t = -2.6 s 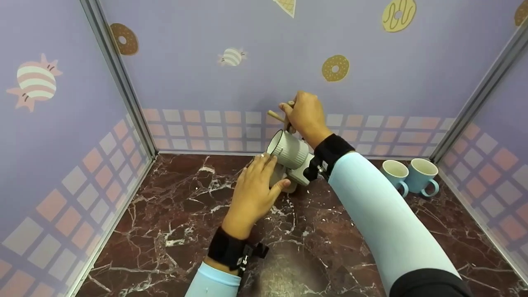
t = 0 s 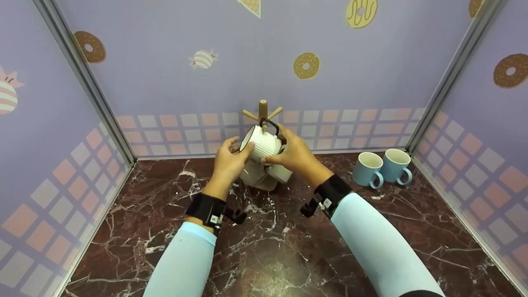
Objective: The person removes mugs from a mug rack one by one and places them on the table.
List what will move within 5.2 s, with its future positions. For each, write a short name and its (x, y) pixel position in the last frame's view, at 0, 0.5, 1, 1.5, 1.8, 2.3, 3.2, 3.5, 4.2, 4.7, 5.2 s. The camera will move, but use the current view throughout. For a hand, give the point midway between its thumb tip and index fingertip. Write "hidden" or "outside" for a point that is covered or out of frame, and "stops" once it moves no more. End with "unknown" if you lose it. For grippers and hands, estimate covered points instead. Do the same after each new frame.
white ribbed mug with black rim: (262, 144) (259, 145) (262, 153) (263, 157) (263, 161) (260, 165) (275, 172) (279, 171) (301, 157) (320, 150) (338, 157)
left hand: (243, 137) (238, 141) (246, 149) (256, 155) (260, 158) (257, 159) (272, 169) (274, 168) (286, 175) (300, 193) (306, 202)
right hand: (265, 138) (265, 143) (272, 156) (273, 161) (271, 167) (282, 155) (297, 168) (299, 163) (323, 151) (336, 149) (347, 156)

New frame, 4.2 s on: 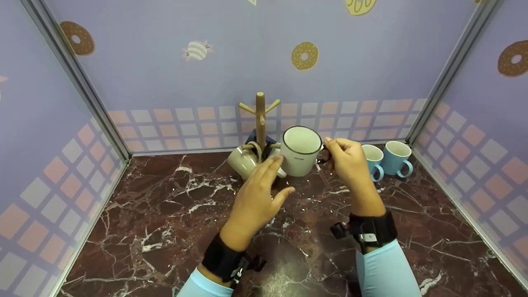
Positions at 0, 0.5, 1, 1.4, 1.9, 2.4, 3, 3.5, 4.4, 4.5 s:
white ribbed mug with black rim: (300, 151) (319, 144) (338, 151) (337, 158) stops
left hand: (285, 170) (300, 188) (306, 197) (310, 202) (310, 204) (310, 205) (311, 206) (311, 206) (303, 196) (301, 194)
right hand: (323, 145) (336, 142) (347, 149) (345, 157) (344, 161) (344, 164) (345, 165) (347, 164) (352, 150) (349, 149)

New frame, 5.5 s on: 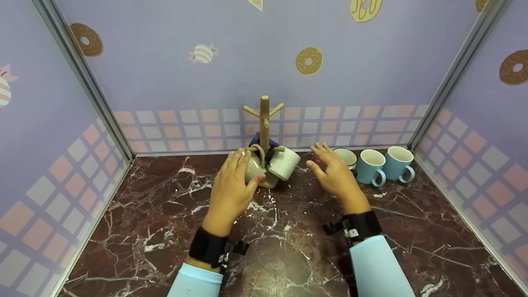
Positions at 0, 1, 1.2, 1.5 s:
left hand: (254, 160) (235, 154) (235, 154) unknown
right hand: (307, 152) (289, 154) (283, 147) unknown

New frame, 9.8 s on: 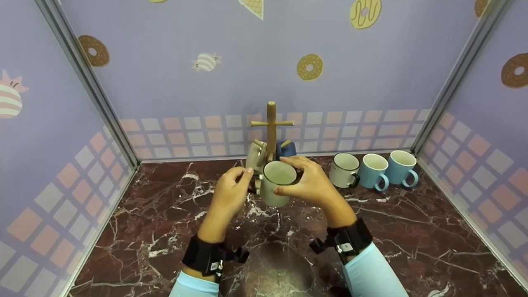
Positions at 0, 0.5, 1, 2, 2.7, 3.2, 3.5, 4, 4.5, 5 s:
white ribbed mug with black rim: (278, 183) (280, 187) (275, 180) (203, 158) (154, 173) (138, 187) stops
left hand: (250, 171) (258, 185) (254, 179) (183, 163) (141, 181) (131, 194) (133, 195) (131, 195) (125, 196) (121, 191)
right hand: (273, 170) (276, 174) (274, 168) (249, 189) (228, 222) (223, 232) (223, 232) (224, 228) (225, 225) (229, 220)

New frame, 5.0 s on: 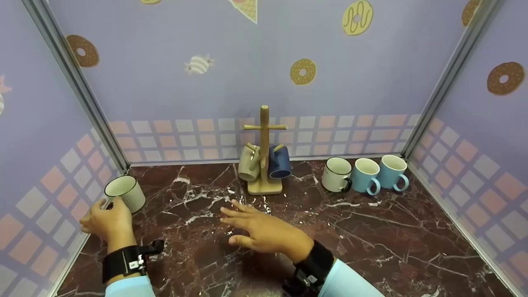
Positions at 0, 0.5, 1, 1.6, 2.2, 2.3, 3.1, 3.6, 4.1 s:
left hand: (109, 196) (138, 171) (174, 158) (212, 158) (235, 170) (238, 171) unknown
right hand: (221, 226) (237, 205) (253, 190) (271, 176) (278, 173) (279, 172) (283, 169) (285, 158) (278, 117)

